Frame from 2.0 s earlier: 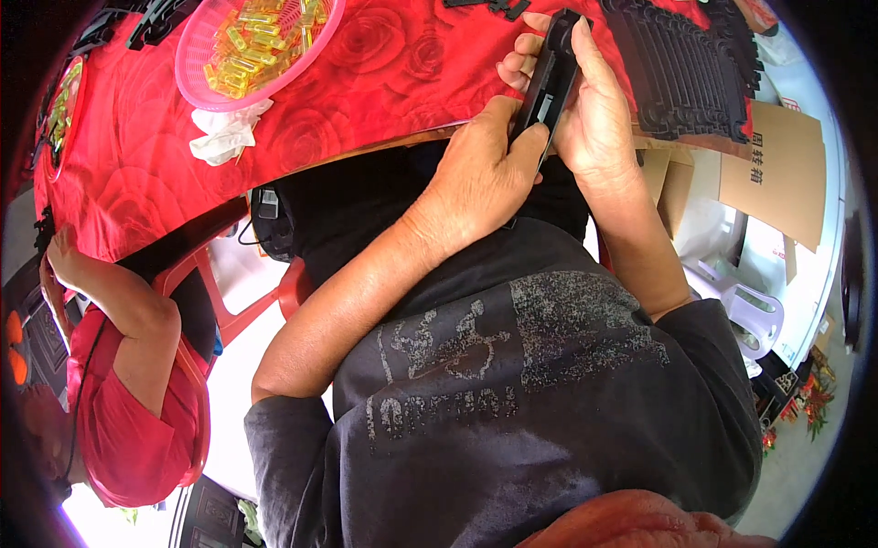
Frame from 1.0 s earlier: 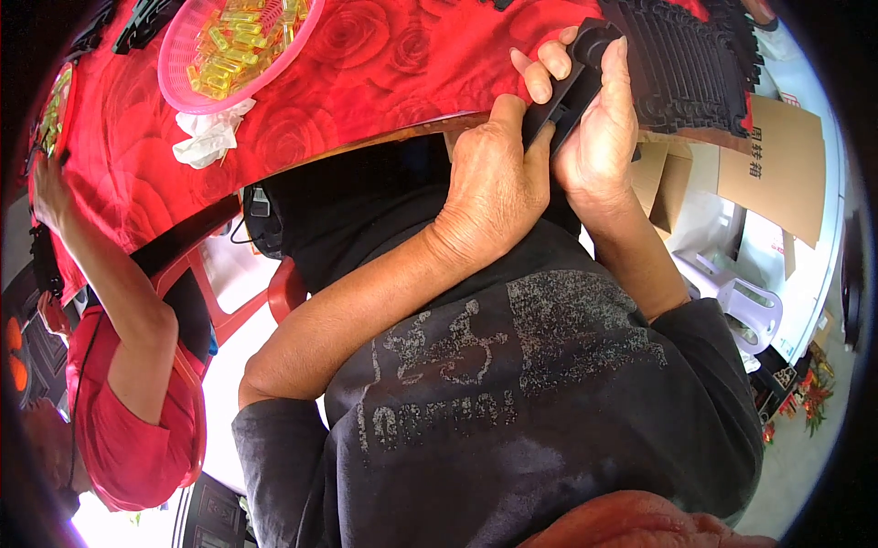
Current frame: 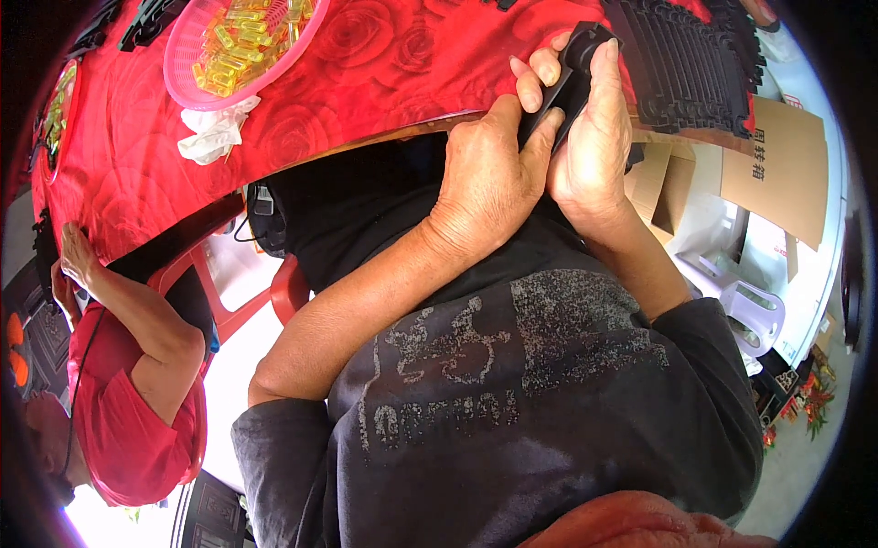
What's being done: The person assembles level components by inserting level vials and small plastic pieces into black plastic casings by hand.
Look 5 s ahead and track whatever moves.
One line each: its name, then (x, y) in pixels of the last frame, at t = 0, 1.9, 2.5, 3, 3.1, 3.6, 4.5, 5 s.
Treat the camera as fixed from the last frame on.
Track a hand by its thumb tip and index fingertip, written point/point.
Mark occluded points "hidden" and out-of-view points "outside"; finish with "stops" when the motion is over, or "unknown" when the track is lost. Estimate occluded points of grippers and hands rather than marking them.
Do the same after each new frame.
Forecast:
black plastic level casing: (556, 107) (571, 123) (572, 112) (564, 111) (564, 111) (561, 116) (567, 127) (567, 127)
left hand: (547, 122)/(525, 123) (545, 155)/(527, 146) (553, 139)/(542, 139) (544, 139)/(539, 136) (543, 138)/(539, 135) (540, 148)/(537, 142) (552, 149)/(534, 147) (547, 145)/(527, 156)
right hand: (620, 47)/(556, 47) (659, 66)/(579, 54) (665, 72)/(565, 56) (653, 68)/(548, 59) (654, 69)/(549, 58) (651, 75)/(547, 68) (652, 77)/(572, 69) (649, 78)/(576, 71)

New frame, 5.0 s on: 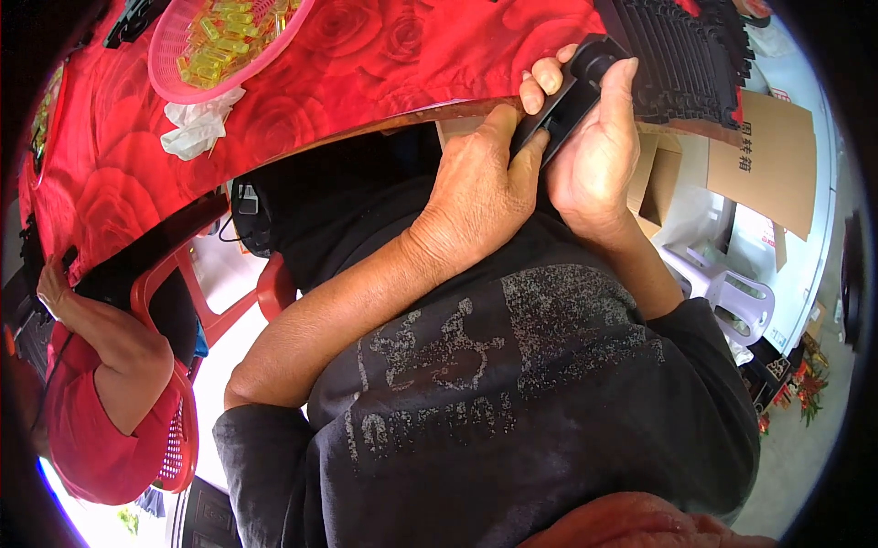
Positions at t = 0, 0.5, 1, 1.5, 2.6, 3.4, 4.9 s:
left hand: (535, 135)/(515, 146) (547, 123)/(526, 134) (535, 123)/(527, 133) (525, 151)/(509, 143) (520, 159)/(514, 140) (526, 154)/(519, 138) (529, 160)/(508, 138)
right hand: (638, 67)/(564, 60) (643, 65)/(564, 57) (636, 63)/(554, 58) (640, 70)/(571, 60) (665, 73)/(592, 53) (668, 67)/(592, 45) (676, 93)/(589, 56)

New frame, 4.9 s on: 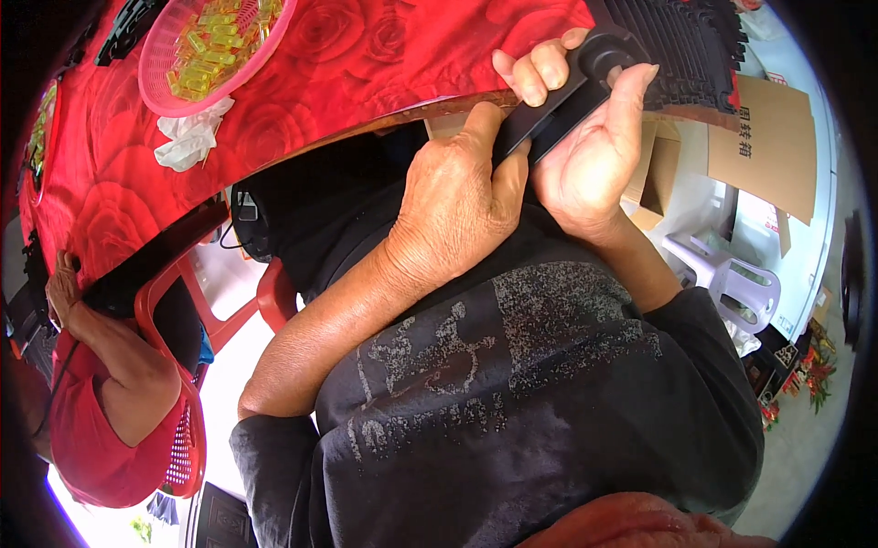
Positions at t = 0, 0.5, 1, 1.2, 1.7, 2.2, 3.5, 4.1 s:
black plastic level casing: (546, 121) (543, 108) (534, 103) (536, 99) (551, 83) (552, 87) (551, 93) (553, 97)
left hand: (517, 152)/(495, 132) (526, 136)/(500, 134) (518, 131)/(502, 126) (520, 130)/(502, 110) (529, 180)/(550, 101) (519, 179)/(545, 104) (524, 191)/(542, 122) (519, 186)/(545, 116)
right hand: (662, 74)/(569, 43) (652, 64)/(549, 44) (630, 54)/(527, 48) (630, 42)/(540, 40) (622, 12)/(561, 18) (626, 29)/(557, 33) (620, 30)/(558, 36) (626, 35)/(559, 41)

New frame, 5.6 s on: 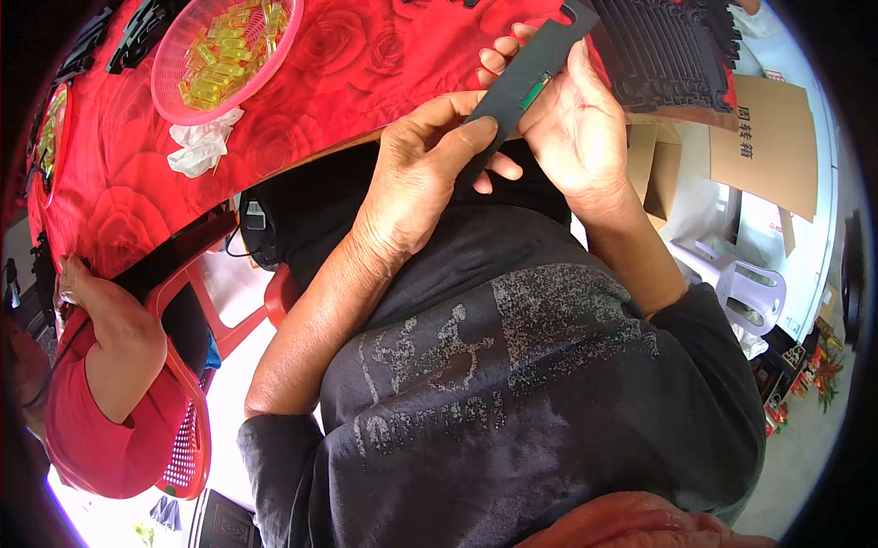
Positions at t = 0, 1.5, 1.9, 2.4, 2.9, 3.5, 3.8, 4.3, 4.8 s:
black plastic level casing: (519, 90) (513, 79) (512, 75) (499, 69) (493, 70) (506, 52) (500, 47) (537, 52) (537, 46)
left hand: (489, 123)/(503, 111) (502, 115)/(493, 110) (488, 112)/(482, 108) (471, 107)/(466, 116) (477, 104)/(472, 107) (490, 80)/(481, 98) (482, 81)/(474, 89) (515, 113)/(506, 97) (524, 118)/(508, 92)
right hand: (591, 43)/(518, 29) (581, 34)/(501, 25) (580, 25)/(509, 19) (552, 35)/(493, 29) (550, 36)/(487, 38) (539, 35)/(513, 48) (498, 54)/(488, 60) (541, 54)/(528, 41) (552, 44)/(529, 24)

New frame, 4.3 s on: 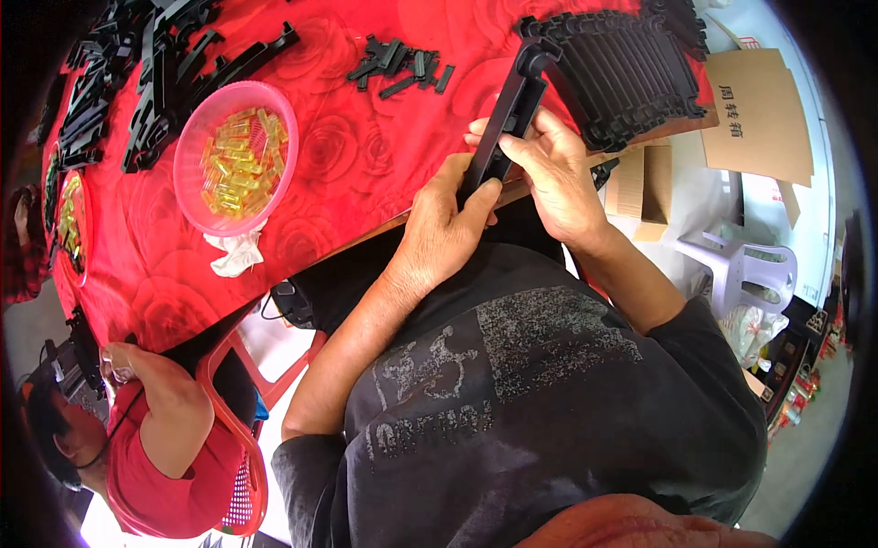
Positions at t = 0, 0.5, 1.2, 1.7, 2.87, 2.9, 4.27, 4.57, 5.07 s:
black plastic level casing: (505, 126) (503, 123) (577, 65) (666, 56) hidden hidden hidden hidden hidden
black plastic level casing with green vial: (247, 64) (247, 64) (247, 64) (247, 64) (247, 64) (247, 64) (247, 64) (247, 64) (280, 2)
left hand: (494, 188)/(486, 170) (501, 193)/(486, 167) (507, 202)/(474, 137) (485, 198)/(483, 170) (380, 160)/(377, 151) (381, 161)/(378, 152) (386, 172)/(380, 158) stops
right hand: (507, 131)/(495, 119) (514, 122)/(493, 103) (577, 77)/(568, 62) (669, 69)/(681, 60) outside outside outside outside outside

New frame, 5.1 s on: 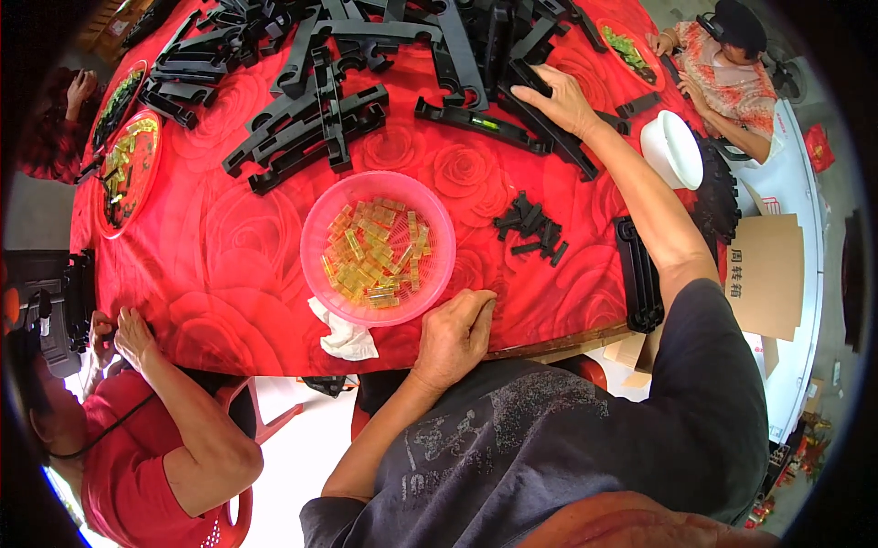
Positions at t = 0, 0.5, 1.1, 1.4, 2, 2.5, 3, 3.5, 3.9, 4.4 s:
black plastic level casing with green vial: (483, 125) (456, 164) stops
black plastic level casing: (551, 126) (551, 187) stops
black plastic level casing: hidden hidden hidden hidden hidden hidden hidden (600, 34) (539, 47) (548, 67)
left hand: (490, 308)/(490, 297) (490, 307)/(490, 297) (485, 303)/(485, 294) (489, 298)/(488, 289) (490, 299)/(490, 291) (488, 299)/(487, 290) (484, 296)/(482, 287) stops
right hand: (513, 92)/(516, 76) (482, 20)/(488, 7) (479, 29)/(501, 29) (503, 61)/(534, 48) (494, 24)/(511, 4) (505, 45)/(497, 6) (548, 68)/(524, 32) (583, 39)/(595, 13) (555, 65)/(560, 38) (565, 90)/(568, 70)

